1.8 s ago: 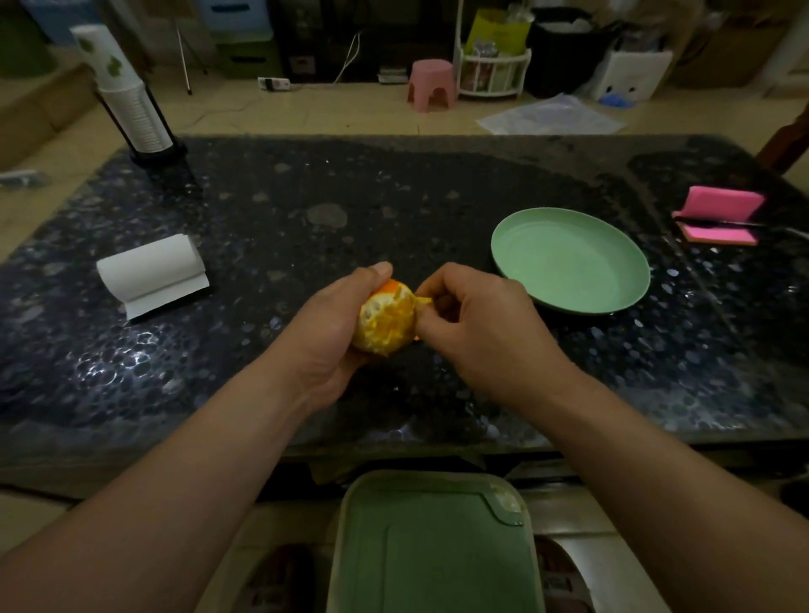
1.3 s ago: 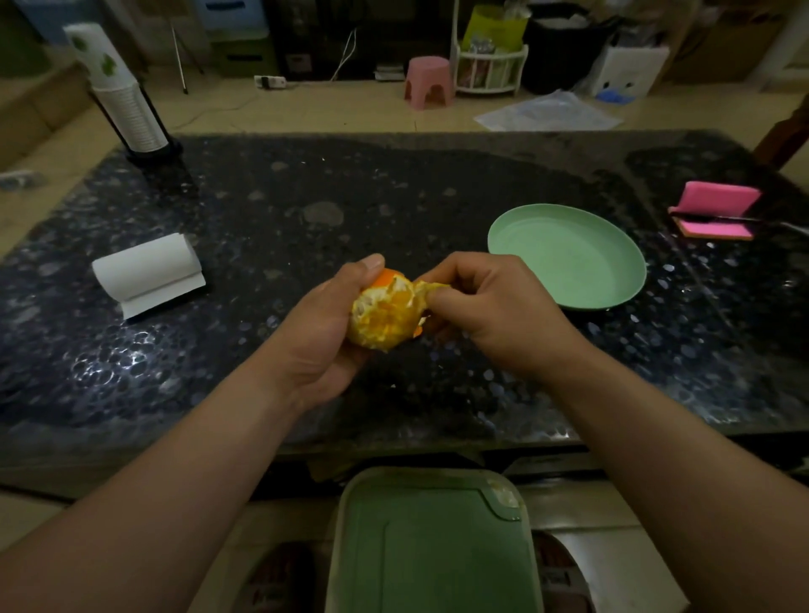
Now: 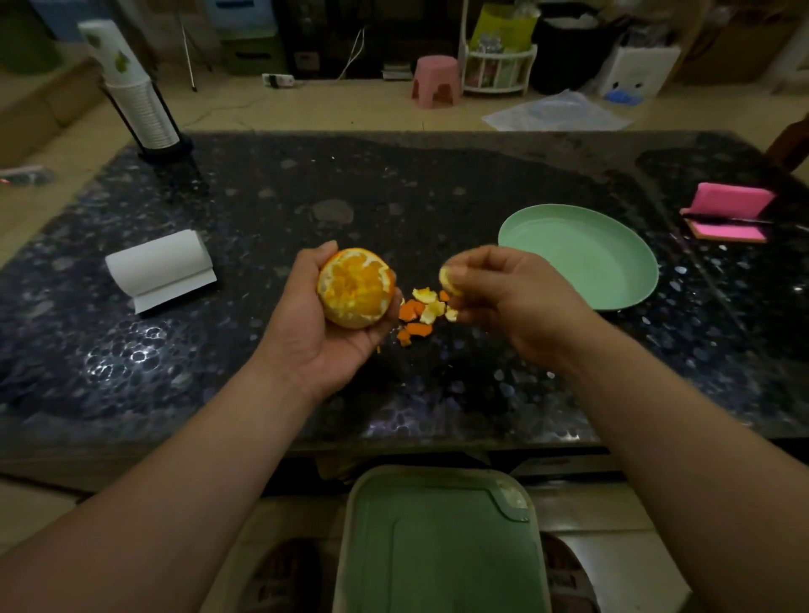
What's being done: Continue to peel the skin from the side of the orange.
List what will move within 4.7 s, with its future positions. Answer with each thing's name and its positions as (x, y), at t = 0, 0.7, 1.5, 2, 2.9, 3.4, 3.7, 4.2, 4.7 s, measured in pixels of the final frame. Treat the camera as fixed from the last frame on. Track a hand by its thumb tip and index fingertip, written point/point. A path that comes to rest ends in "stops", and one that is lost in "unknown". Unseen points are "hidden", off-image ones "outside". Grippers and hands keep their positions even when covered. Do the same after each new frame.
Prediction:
partly peeled orange: (355, 288) (379, 301) (407, 317) (408, 316) (408, 313) (403, 311) (399, 306) (406, 320) (365, 291)
small piece of orange peel: hidden hidden hidden hidden hidden hidden (429, 288) (438, 300) (452, 254)
left hand: (341, 243)/(374, 261) (376, 257)/(395, 267) (406, 268)/(415, 287) (411, 265)/(417, 287) (403, 260)/(414, 284) (397, 255)/(408, 279) (392, 253)/(407, 278) (424, 264)/(424, 294) (359, 240)/(417, 272)
right hand: (452, 277)/(447, 273) (417, 293)/(408, 295) (428, 308)/(434, 303) (438, 313)/(427, 299) (441, 303)/(432, 303) (442, 297)/(430, 299) (442, 292)/(426, 295) (442, 308)/(448, 331) (444, 264)/(437, 279)

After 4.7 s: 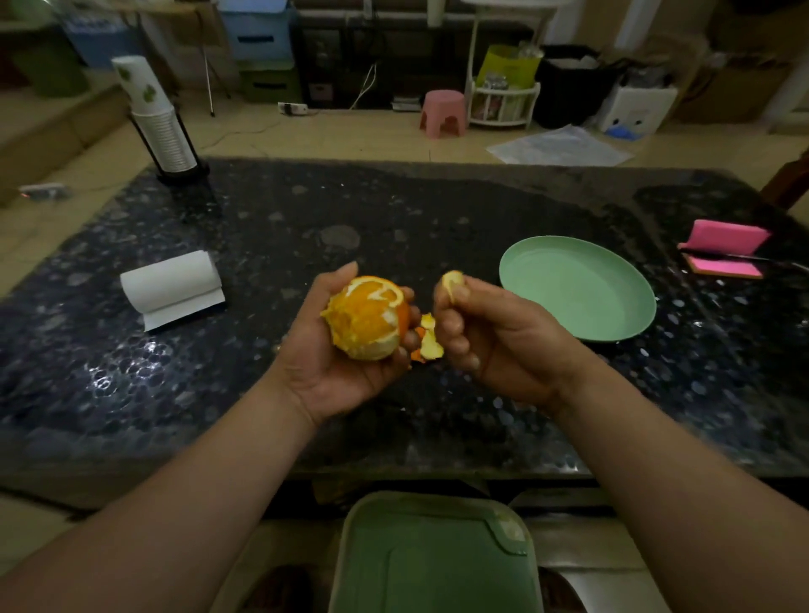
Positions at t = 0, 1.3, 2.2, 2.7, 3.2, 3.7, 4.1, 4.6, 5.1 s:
partly peeled orange: (368, 317) (397, 330) (395, 330) (403, 339) (403, 343) (407, 363) (407, 369) (400, 364) (396, 339)
left hand: (364, 269)/(419, 300) (405, 295)/(413, 295) (402, 291)/(419, 297) (411, 306)/(430, 310) (411, 301)/(424, 314) (440, 304)/(433, 339) (434, 321)/(428, 342) (425, 311)/(430, 335) (403, 287)/(420, 308)
right hand: (445, 294)/(438, 308) (427, 332)/(422, 323) (429, 336)/(429, 329) (438, 350)/(443, 342) (435, 352)/(445, 365) (433, 359)/(452, 373) (433, 359)/(446, 378) (432, 355)/(448, 381) (442, 326)/(434, 352)

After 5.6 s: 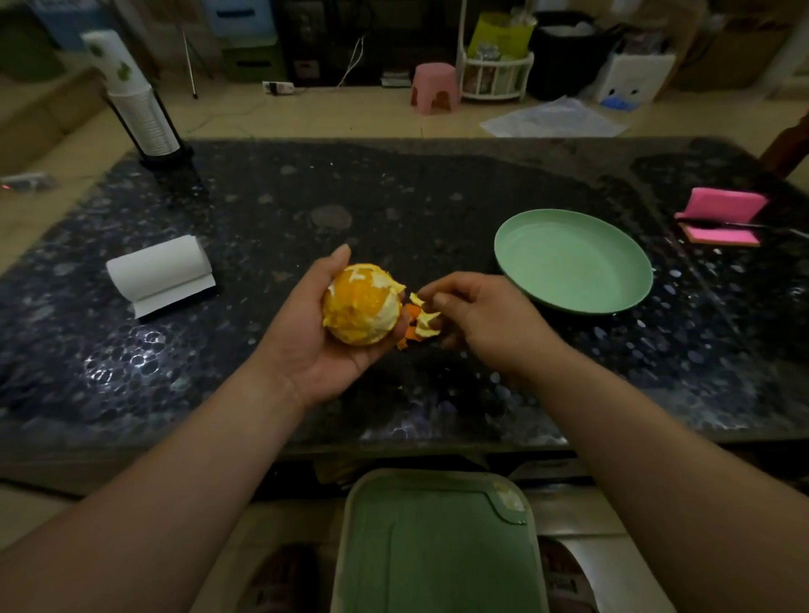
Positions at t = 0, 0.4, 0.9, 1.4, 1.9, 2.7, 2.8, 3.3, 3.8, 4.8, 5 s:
partly peeled orange: (363, 303) (370, 308) (396, 321) (401, 331) (406, 333) (398, 321) (397, 321) (408, 350) (374, 325) (387, 331) (390, 331)
left hand: (355, 248)/(389, 275) (361, 254)/(393, 280) (385, 275)/(416, 303) (400, 260)/(421, 314) (411, 274)/(433, 320) (384, 257)/(427, 306) (389, 261)/(427, 302) (429, 300)/(443, 320) (378, 280)/(414, 306) (399, 285)/(410, 296) (400, 286)/(411, 294)
right hand: (440, 296)/(422, 300) (428, 290)/(418, 291) (435, 297)/(419, 298) (436, 329)/(420, 315) (443, 331)/(434, 322) (445, 305)/(443, 313) (446, 308)/(445, 319) (443, 338)/(458, 342) (433, 300)/(428, 314) (416, 328)/(437, 343) (420, 329)/(444, 344)

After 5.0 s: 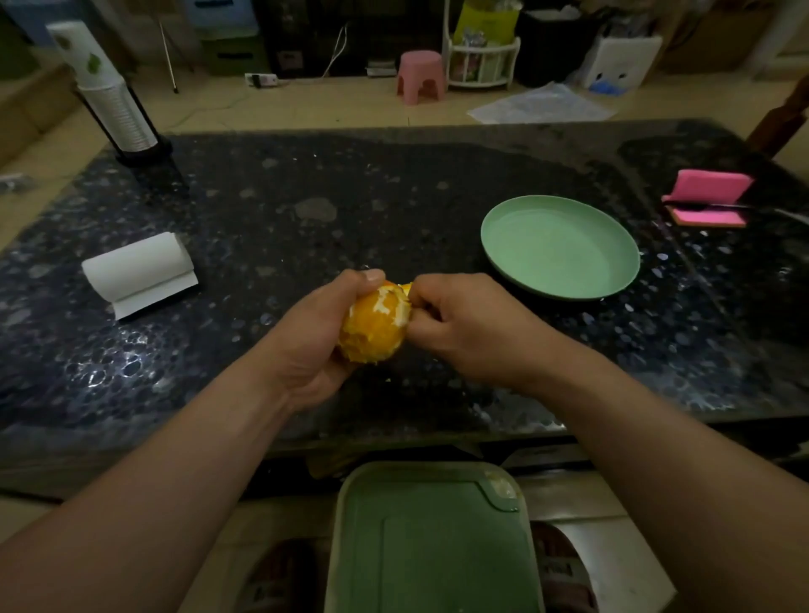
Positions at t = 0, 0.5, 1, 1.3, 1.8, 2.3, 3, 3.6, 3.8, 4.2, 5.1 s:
partly peeled orange: (374, 322) (346, 295) (349, 295) (361, 282) (372, 308) (371, 304) (375, 313) (360, 299) (358, 302) (364, 302) (384, 326)
left hand: (382, 276)/(395, 285) (337, 253)/(378, 268) (338, 252)/(368, 268) (341, 241)/(388, 263) (371, 257)/(405, 277) (366, 255)/(405, 277) (370, 261)/(403, 287) (349, 250)/(393, 272) (347, 257)/(376, 274) (359, 250)/(386, 266) (384, 280)/(405, 295)
right hand: (405, 320)/(429, 334) (417, 303)/(414, 324) (386, 290)/(392, 299) (399, 296)/(393, 293) (399, 313)/(394, 296) (414, 297)/(399, 286) (412, 304)/(411, 313) (423, 288)/(411, 295) (415, 289)/(404, 286) (403, 294)/(397, 303) (401, 325)/(399, 303)

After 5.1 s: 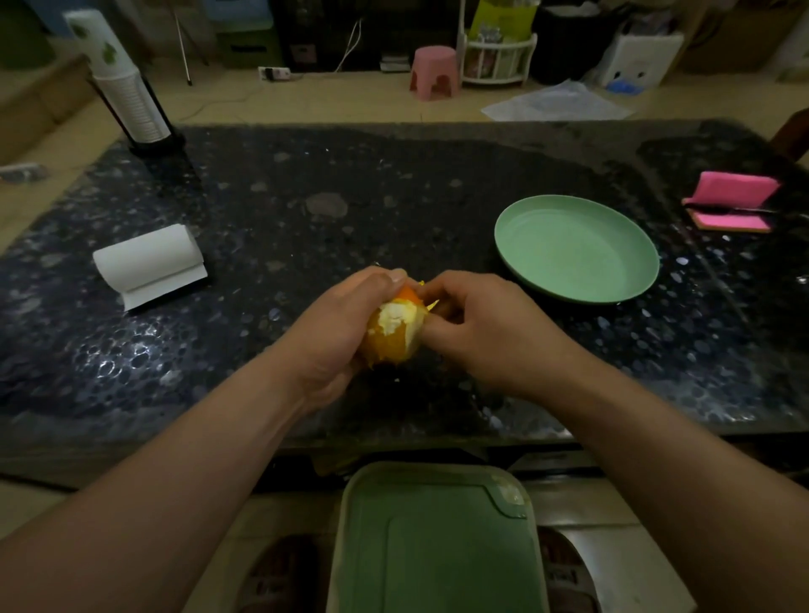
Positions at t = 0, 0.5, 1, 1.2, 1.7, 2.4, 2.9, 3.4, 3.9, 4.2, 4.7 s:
partly peeled orange: (394, 325) (390, 311) (371, 321) (365, 314) (372, 316) (385, 323) (383, 360) (392, 351) (390, 348) (363, 332) (360, 323)
left hand: (395, 278)/(417, 294) (384, 260)/(413, 280) (366, 275)/(390, 295) (358, 267)/(380, 285) (371, 268)/(400, 285) (381, 275)/(408, 292) (380, 306)/(406, 316) (396, 288)/(419, 310) (407, 308)/(412, 315) (364, 286)/(376, 295) (359, 277)/(378, 293)
right hand: (412, 325)/(410, 302) (436, 294)/(416, 293) (435, 302)/(409, 292) (408, 278)/(413, 307) (401, 316)/(401, 318) (413, 320)/(408, 324) (411, 350)/(401, 354) (423, 344)/(416, 343) (426, 339)/(416, 333) (439, 321)/(419, 322) (397, 317)/(393, 307)

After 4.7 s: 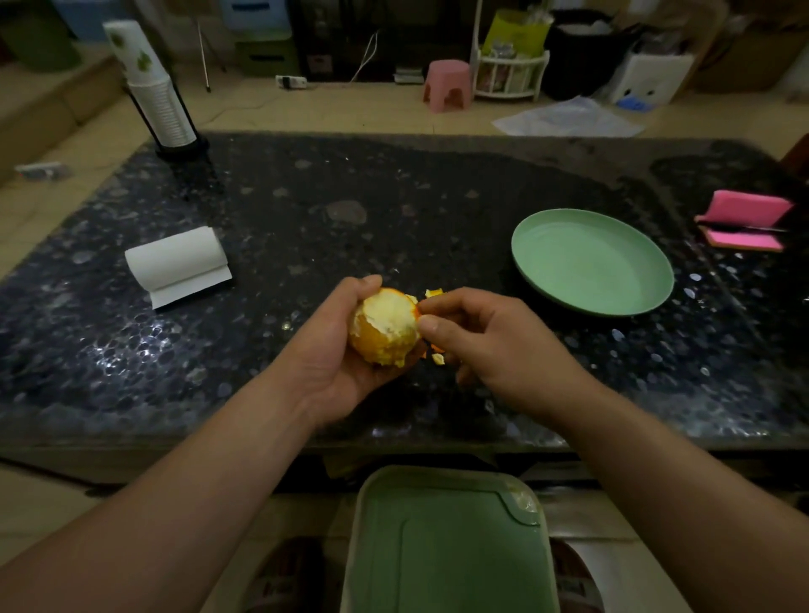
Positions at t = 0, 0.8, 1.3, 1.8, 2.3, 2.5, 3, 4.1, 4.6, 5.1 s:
partly peeled orange: (386, 327) (409, 344) (410, 347) (390, 334) (363, 330) (372, 329) (399, 315) (401, 326) (396, 334) (396, 349)
left hand: (386, 283)/(403, 299) (418, 297)/(438, 318) (418, 301)/(435, 316) (391, 292)/(430, 315) (360, 288)/(404, 317) (367, 288)/(407, 315) (388, 269)/(416, 287) (409, 284)/(431, 303) (408, 280)/(424, 309) (417, 301)/(432, 323)
right hand: (424, 323)/(418, 313) (442, 340)/(429, 330) (443, 338)/(425, 328) (442, 330)/(424, 320) (439, 320)/(421, 314) (434, 312)/(423, 316) (442, 325)/(434, 329) (439, 327)/(429, 316) (433, 320)/(425, 318) (421, 346)/(412, 332)

